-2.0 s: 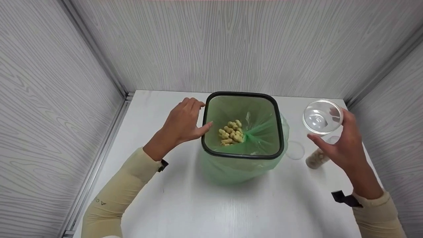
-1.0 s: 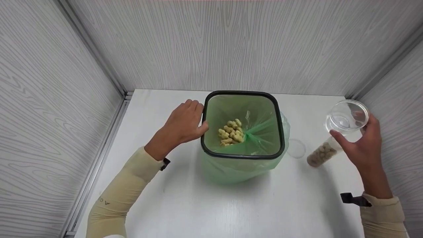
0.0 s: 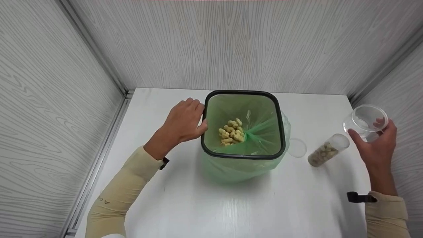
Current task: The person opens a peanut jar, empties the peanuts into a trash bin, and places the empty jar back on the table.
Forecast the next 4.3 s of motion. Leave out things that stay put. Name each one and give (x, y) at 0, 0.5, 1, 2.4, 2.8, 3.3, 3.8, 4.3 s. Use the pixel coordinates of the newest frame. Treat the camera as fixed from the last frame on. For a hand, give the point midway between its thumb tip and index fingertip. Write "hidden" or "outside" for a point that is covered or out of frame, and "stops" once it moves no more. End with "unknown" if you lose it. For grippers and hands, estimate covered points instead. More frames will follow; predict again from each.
empty clear plastic jar: (365, 123) (363, 127) (361, 134) (346, 151) stops
right hand: (361, 122) (359, 127) (354, 133) (337, 147) (336, 147) (336, 147) (340, 150) (339, 152)

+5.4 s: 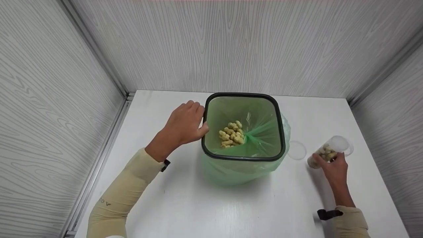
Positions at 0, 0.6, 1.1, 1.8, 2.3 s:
tall clear jar of peanuts: (327, 153) (323, 152) (328, 143) (326, 130) (322, 124)
small translucent screw lid: (338, 143) (332, 140) (334, 130) (330, 112) (321, 106)
right hand: (320, 146) (316, 146) (319, 139) (320, 124) (318, 117)

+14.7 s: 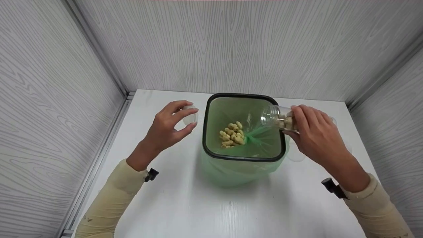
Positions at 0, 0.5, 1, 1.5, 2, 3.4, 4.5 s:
small translucent screw lid: (190, 116) (183, 124) (179, 132) (177, 138) (174, 144) (171, 152) hidden
left hand: (193, 114) (186, 121) (184, 127) (181, 132) (177, 140) (173, 147) (175, 145)
right hand: (287, 118) (289, 119) (290, 121) (290, 122) (291, 123) stops

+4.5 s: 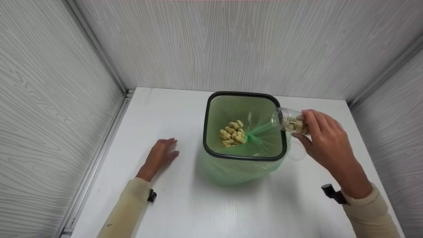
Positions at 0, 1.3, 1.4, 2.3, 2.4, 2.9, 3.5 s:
tall clear jar of peanuts: (301, 124) (302, 121) (302, 121) (302, 120) (302, 120) (300, 117) (297, 111)
left hand: (175, 143) (186, 124) (186, 123) (197, 118) (198, 118) (200, 118) (201, 117)
right hand: (296, 122) (296, 119) (296, 119) (296, 118) (296, 118) (296, 115) (294, 110)

